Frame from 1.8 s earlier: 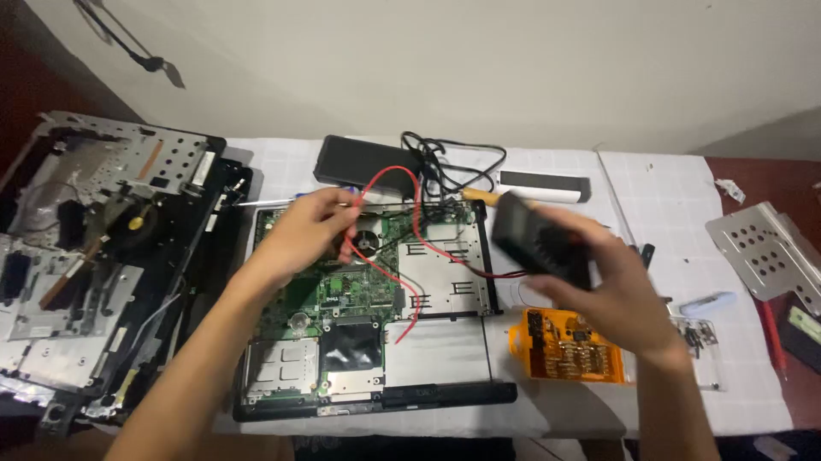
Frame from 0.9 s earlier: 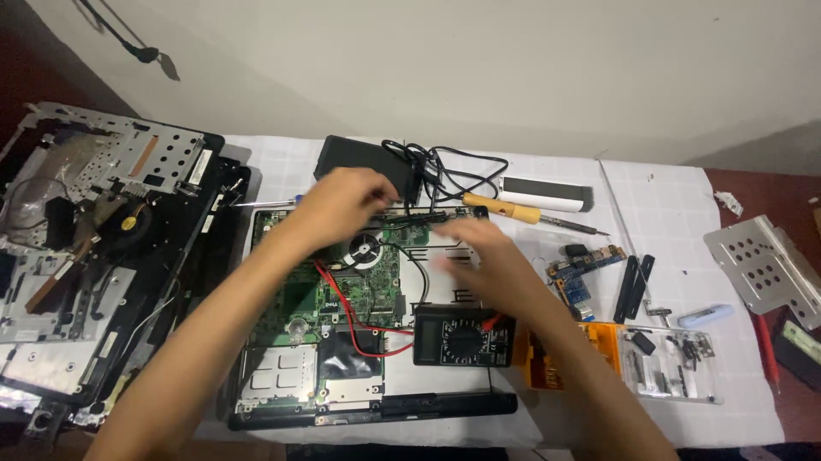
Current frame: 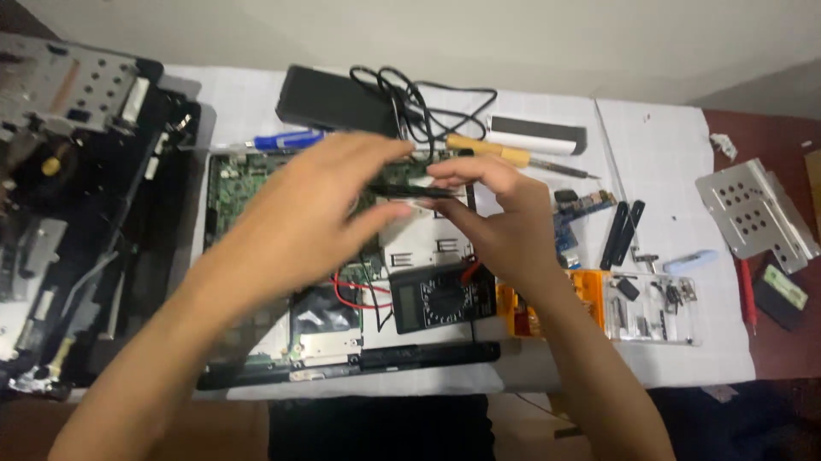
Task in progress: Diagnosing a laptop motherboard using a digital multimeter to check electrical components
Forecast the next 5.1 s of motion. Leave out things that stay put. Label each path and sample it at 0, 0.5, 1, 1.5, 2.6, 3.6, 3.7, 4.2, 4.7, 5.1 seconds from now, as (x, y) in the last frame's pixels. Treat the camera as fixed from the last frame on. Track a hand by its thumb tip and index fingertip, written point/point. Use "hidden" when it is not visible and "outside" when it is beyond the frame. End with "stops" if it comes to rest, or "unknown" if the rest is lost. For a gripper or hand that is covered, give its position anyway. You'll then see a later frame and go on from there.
black digital multimeter: (443, 297) (439, 297) (401, 252) (403, 251) (405, 276) (413, 278) (412, 275) (408, 277) stops
black test probe with lead: (410, 191) (366, 213) (324, 233) stops
left hand: (413, 217)/(416, 147) (316, 255)/(356, 234) (412, 267)/(394, 244) (394, 253)/(395, 250) (383, 274)/(393, 257) (421, 286)/(403, 263) (417, 282)/(399, 266) (388, 271)/(378, 257) (409, 280)/(397, 274) (410, 278)/(403, 278)
right hand: (426, 201)/(431, 170) (430, 291)/(425, 265) (414, 229)/(404, 225) (417, 227)/(401, 225) (410, 242)/(387, 237) (409, 241)/(390, 241) (409, 237)/(391, 237) (411, 241)/(395, 244) (409, 246)/(394, 253) (409, 249)/(391, 245)

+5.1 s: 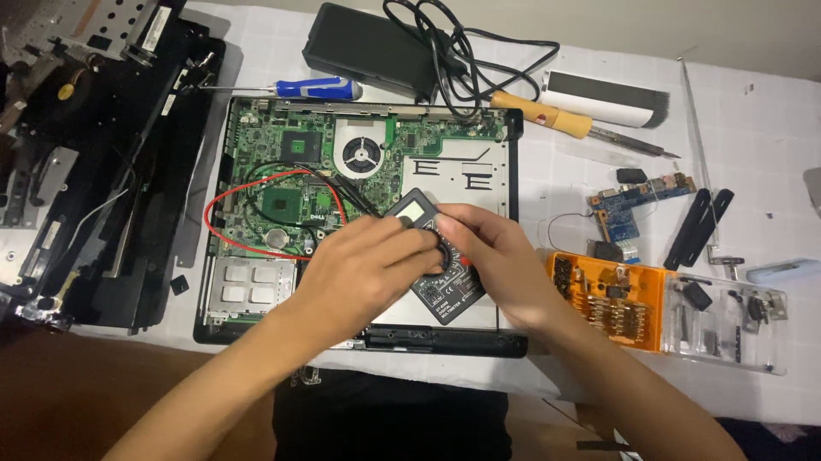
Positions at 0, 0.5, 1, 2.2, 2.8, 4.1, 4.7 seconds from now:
black digital multimeter: (431, 256) (429, 260) (426, 259) (416, 283) stops
red test lead: (207, 211) (207, 211) (207, 211) (297, 192) (235, 215) (203, 165) (212, 133)
black test probe with lead: (358, 199) (358, 199) hidden (338, 216) (328, 163) (380, 159) (396, 127)
left hand: (439, 255)/(431, 255) (405, 250)/(428, 266) (405, 255)/(428, 237) (254, 219)/(261, 200) (278, 231)/(267, 174) (216, 236)/(212, 227) (254, 190)/(256, 170)
right hand: (442, 224)/(422, 217) (439, 225)/(416, 218) (438, 222)/(415, 217) (365, 207)/(374, 203) (358, 179)/(372, 180) (404, 159)/(373, 199) (419, 136)/(400, 142)

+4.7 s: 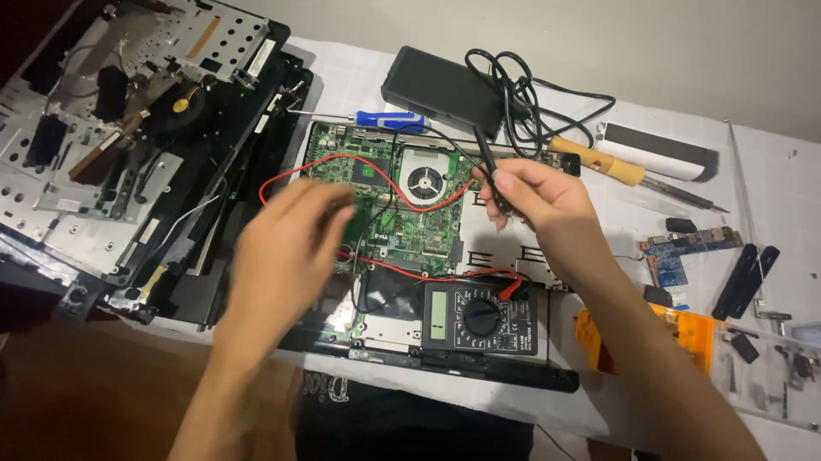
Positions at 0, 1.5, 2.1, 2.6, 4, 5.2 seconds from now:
red test lead: (321, 160) (294, 277) (259, 171) (297, 155) (288, 139) (292, 132)
black test probe with lead: (491, 170) (494, 214) (488, 198) (490, 198) (490, 174) (471, 180)
left hand: (347, 212)/(350, 194) (300, 182)/(285, 176) (398, 182)/(382, 173) (397, 231)/(432, 216) (388, 273)/(402, 197) (394, 207)/(382, 201)
right hand: (496, 177)/(475, 180) (457, 226)/(453, 212) (464, 215)/(457, 198) (467, 207)/(460, 199) (461, 191)/(469, 164) (454, 201)/(457, 187)

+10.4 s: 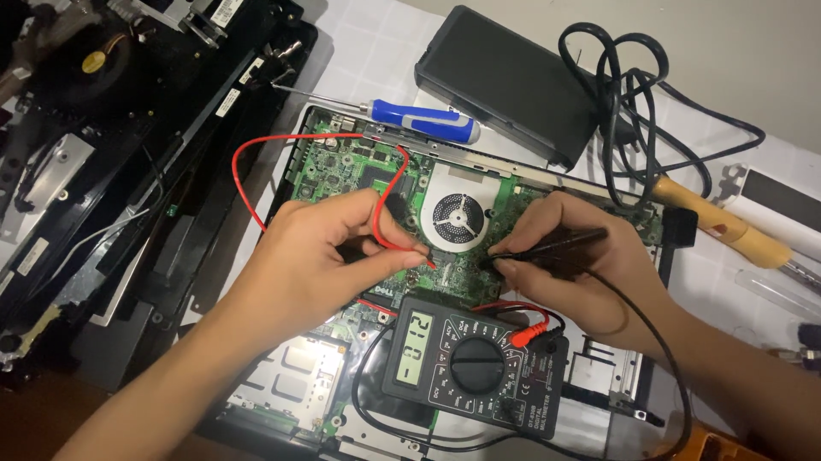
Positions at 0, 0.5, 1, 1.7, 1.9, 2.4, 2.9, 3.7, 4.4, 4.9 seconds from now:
left hand: (419, 259)/(403, 257) (418, 260)/(401, 258) (419, 261)/(405, 259) (414, 253)/(397, 250) (402, 238)/(388, 236) (419, 258)/(412, 256) (421, 258)/(413, 254) (421, 258)/(407, 257) (419, 256)/(410, 258) (412, 247)/(401, 246)

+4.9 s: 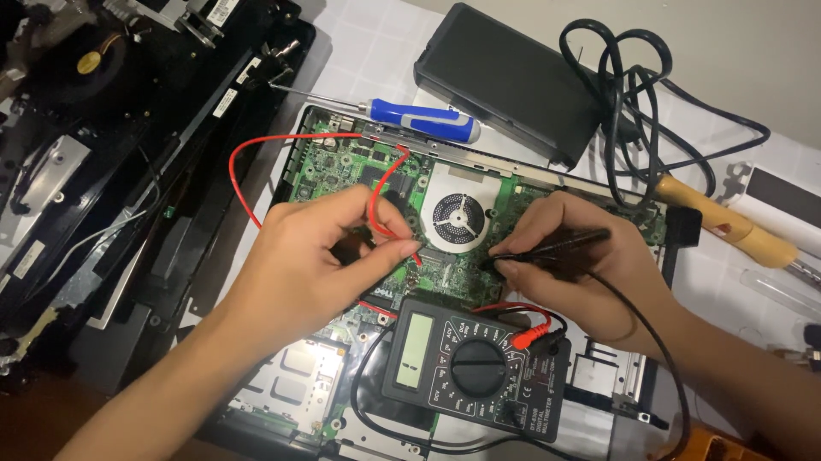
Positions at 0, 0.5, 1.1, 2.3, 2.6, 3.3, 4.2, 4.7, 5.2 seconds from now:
left hand: (411, 247)/(400, 247) (411, 247)/(402, 247) (412, 250)/(400, 249) (420, 257)/(412, 252) (420, 257)/(413, 251) (422, 256)/(411, 253) (423, 256)/(407, 252) (424, 256)/(407, 252) (419, 249)/(378, 206)

